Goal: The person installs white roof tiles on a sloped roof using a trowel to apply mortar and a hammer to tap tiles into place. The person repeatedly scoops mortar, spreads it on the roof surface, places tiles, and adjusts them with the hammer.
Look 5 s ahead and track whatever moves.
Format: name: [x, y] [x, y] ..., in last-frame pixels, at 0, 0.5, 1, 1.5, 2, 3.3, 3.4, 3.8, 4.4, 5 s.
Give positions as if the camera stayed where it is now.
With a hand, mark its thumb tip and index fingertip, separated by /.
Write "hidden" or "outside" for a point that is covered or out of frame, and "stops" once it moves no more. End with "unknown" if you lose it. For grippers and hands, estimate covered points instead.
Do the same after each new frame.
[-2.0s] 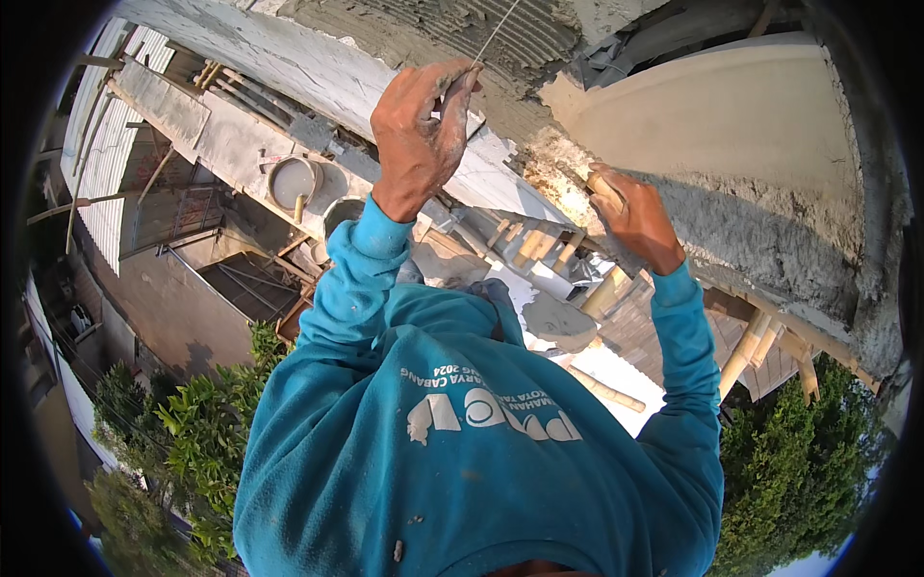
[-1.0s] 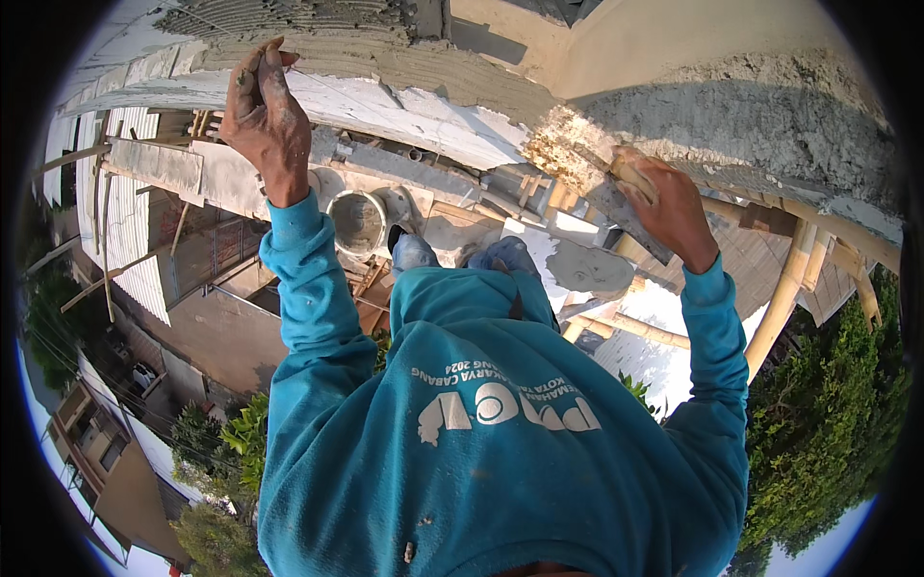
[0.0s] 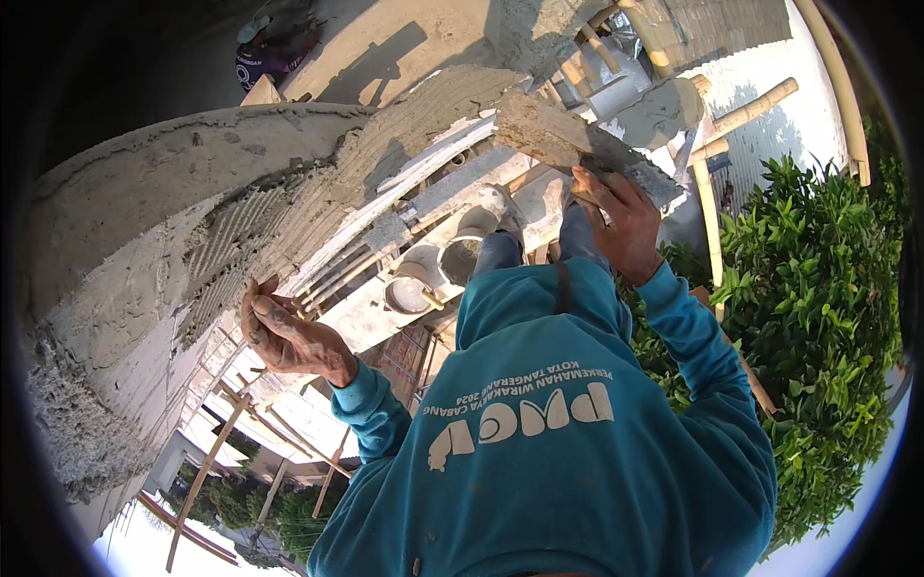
notched steel trowel with wooden handle: [585, 146] [701, 175] [704, 135] [688, 118] [631, 144] [651, 168] [631, 174] [641, 134] [682, 115] [707, 120]
left hand: [261, 304]/[254, 283] [445, 251]/[433, 248] [544, 192]/[538, 189] [555, 163]/[545, 157] [557, 168]/[547, 159] [479, 213]/[475, 204] [482, 216]/[479, 207] [480, 207]/[478, 198] [503, 211]/[501, 204] [501, 216]/[501, 209]
right hand: [586, 203]/[578, 172] [711, 191]/[709, 195] [712, 136]/[711, 135] [689, 104]/[693, 110] [642, 143]/[648, 140] [649, 174]/[649, 176] [627, 180]/[628, 184] [638, 136]/[638, 139] [691, 116]/[690, 118] [713, 109]/[714, 108]

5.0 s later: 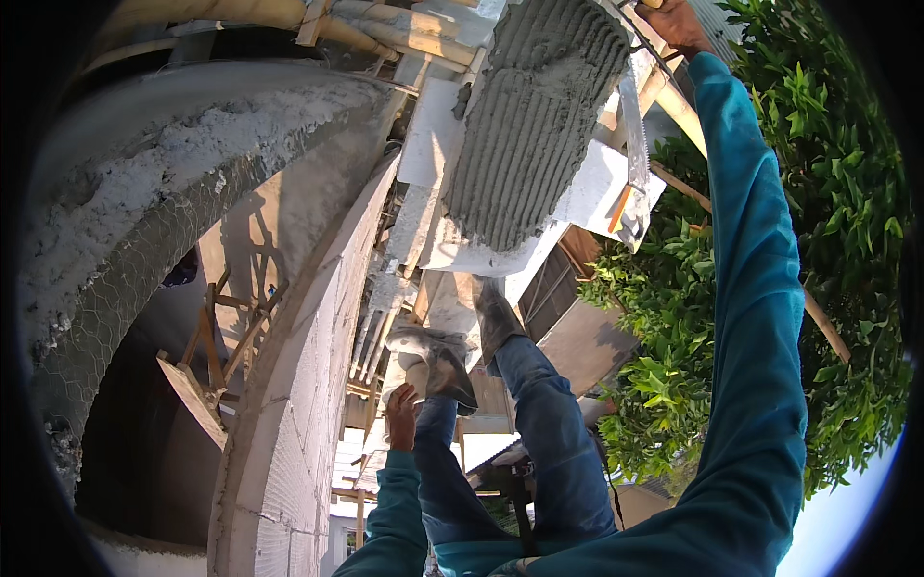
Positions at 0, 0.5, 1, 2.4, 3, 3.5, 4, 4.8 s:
notched steel trowel with wooden handle: [641, 35] [556, 72] [522, 204] [567, 263] [531, 331] [469, 304] [478, 297] [465, 295]
left hand: [409, 402]/[408, 383] [420, 394]/[420, 377] [414, 394]/[413, 377] [389, 411]/[389, 392] [415, 295]/[417, 280] [392, 289]/[395, 271] [437, 269]/[438, 253] [452, 302]/[454, 282]
right hand: [641, 7]/[640, 1] [588, 52]/[594, 49] [544, 173]/[549, 154] [589, 237]/[572, 228] [544, 296]/[530, 286] [479, 283]/[470, 268] [479, 275]/[469, 251] [498, 272]/[484, 256]

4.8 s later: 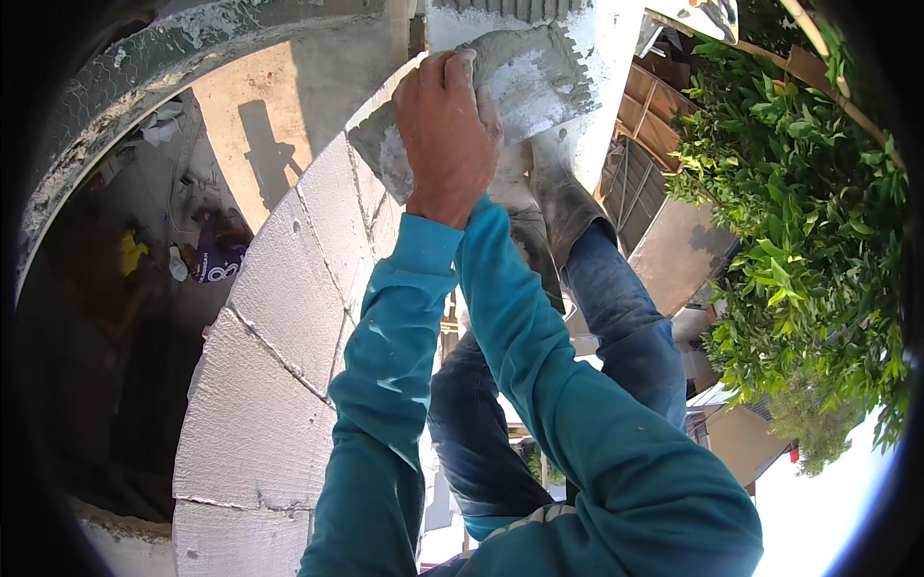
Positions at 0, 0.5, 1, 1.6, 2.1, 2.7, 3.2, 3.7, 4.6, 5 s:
notched steel trowel with wooden handle: [508, 92] [664, 222] hidden [362, 490] [464, 424] [499, 343] [493, 369] [494, 370] [494, 370] hidden
left hand: [483, 94]/[471, 55] [595, 414]/[603, 392] [458, 420]/[433, 408] [513, 398]/[501, 393] [575, 396]/[566, 388] [563, 416]/[558, 401] [572, 411]/[564, 399] [545, 410]/[538, 399] [469, 368]/[445, 356] [459, 311]/[428, 292]
right hand: [559, 85]/[533, 71] [612, 226]/[580, 217] [787, 393]/[720, 304] [352, 474]/[361, 446] [463, 416]/[465, 403] [494, 337]/[486, 324] [493, 366]/[474, 360] [477, 293]/[460, 271] [630, 119]/[623, 97] [675, 161]/[670, 144]

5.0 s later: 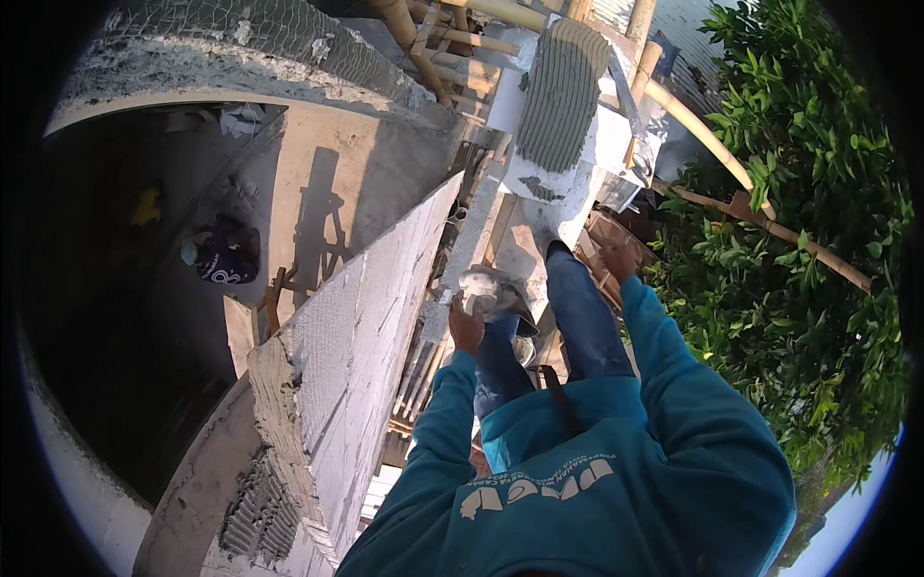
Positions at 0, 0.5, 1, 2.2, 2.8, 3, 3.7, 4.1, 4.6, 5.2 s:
long white lightweight concrete block: [560, 104] [560, 104] [551, 123] [584, 112] [579, 123] [579, 114] [577, 124] [559, 118] [568, 109] [555, 110]
left hand: [479, 298]/[461, 289] [507, 179]/[480, 164] [517, 165]/[510, 156] [587, 190]/[570, 192] [529, 85]/[509, 81] [522, 54]/[505, 49] [519, 45]/[518, 48] [472, 64]/[461, 71] [486, 54]/[459, 67] [497, 56]/[476, 67]
right hand: [602, 248]/[601, 242] [582, 209]/[580, 204] [582, 176]/[574, 172] [607, 225]/[584, 228] [596, 230]/[583, 227] [605, 230]/[593, 228] [612, 229]/[601, 224] [616, 236]/[607, 233] [586, 201]/[624, 183] [606, 203]/[627, 187]

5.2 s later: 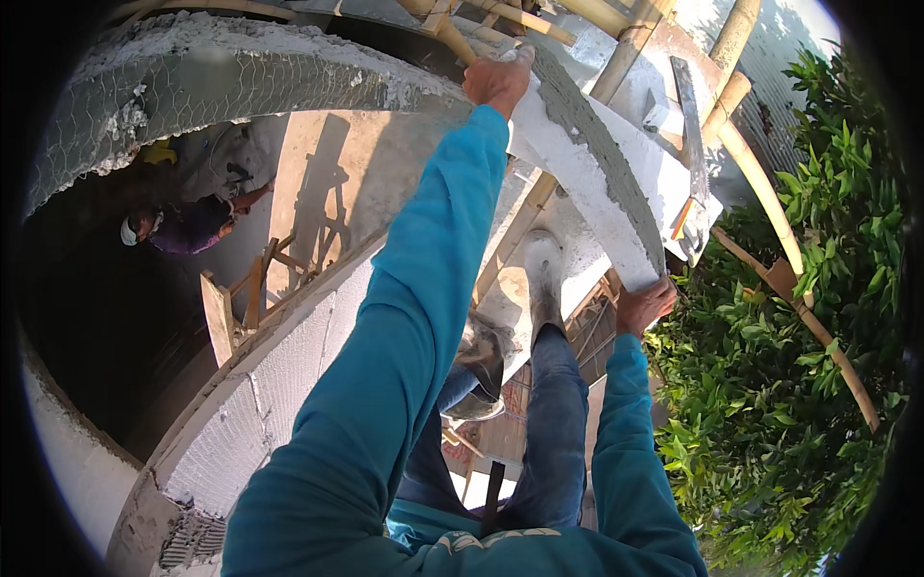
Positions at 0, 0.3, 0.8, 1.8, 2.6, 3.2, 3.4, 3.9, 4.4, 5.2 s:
long white lightweight concrete block: [592, 166] [566, 225] [582, 390] outside hidden outside [154, 555] [178, 548] [182, 489] [182, 539]
left hand: [529, 52]/[498, 63] [461, 118]/[441, 144] [428, 283]/[445, 297] [505, 523]/[397, 490] unknown
right hand: [633, 283]/[665, 272] [643, 327]/[679, 310] [721, 495]/[761, 461] unknown

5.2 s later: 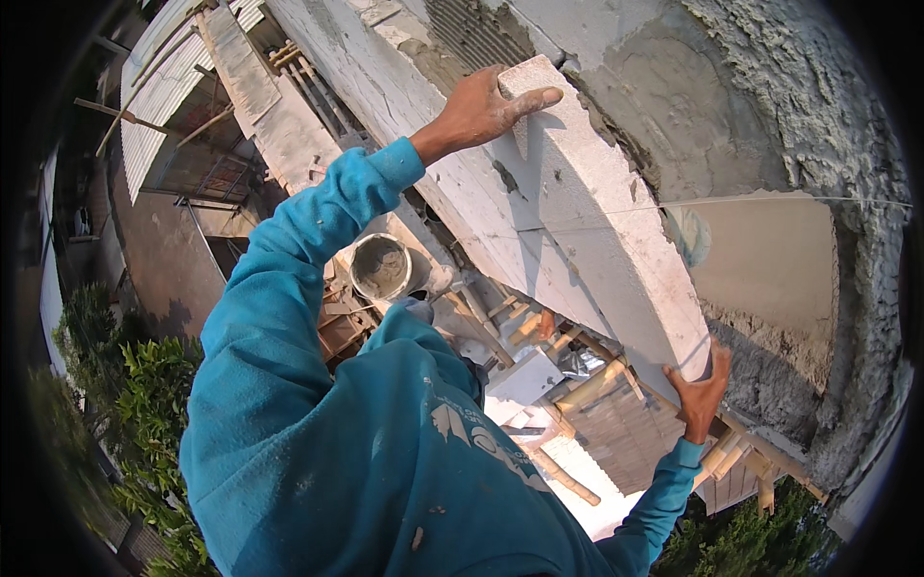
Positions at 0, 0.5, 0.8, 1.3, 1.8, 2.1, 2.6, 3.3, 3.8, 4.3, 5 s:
long white lightweight concrete block: [614, 231] [607, 211] [601, 205] [594, 202] [594, 213] [602, 233] [600, 230] [585, 167] [585, 192] [594, 214] [593, 202]
left hand: [555, 116]/[519, 91] [534, 63]/[489, 63] [532, 55]/[487, 51] [528, 43]/[485, 56] [507, 42]/[495, 39] [504, 33]/[500, 29] [479, 28]/[485, 20] [511, 10]/outside [470, 12]/[465, 15] [494, 36]/[481, 34] [426, 114]/[388, 111]
right hand: [670, 371]/[711, 340] [662, 341]/[708, 308] [656, 331]/[701, 301] [650, 329]/[697, 298] [663, 325]/[716, 305] [696, 376]/[690, 339] [699, 367]/[693, 329] [695, 328]/[681, 306] [691, 333]/[672, 303] [698, 343]/[685, 322] [710, 424]/[714, 393]

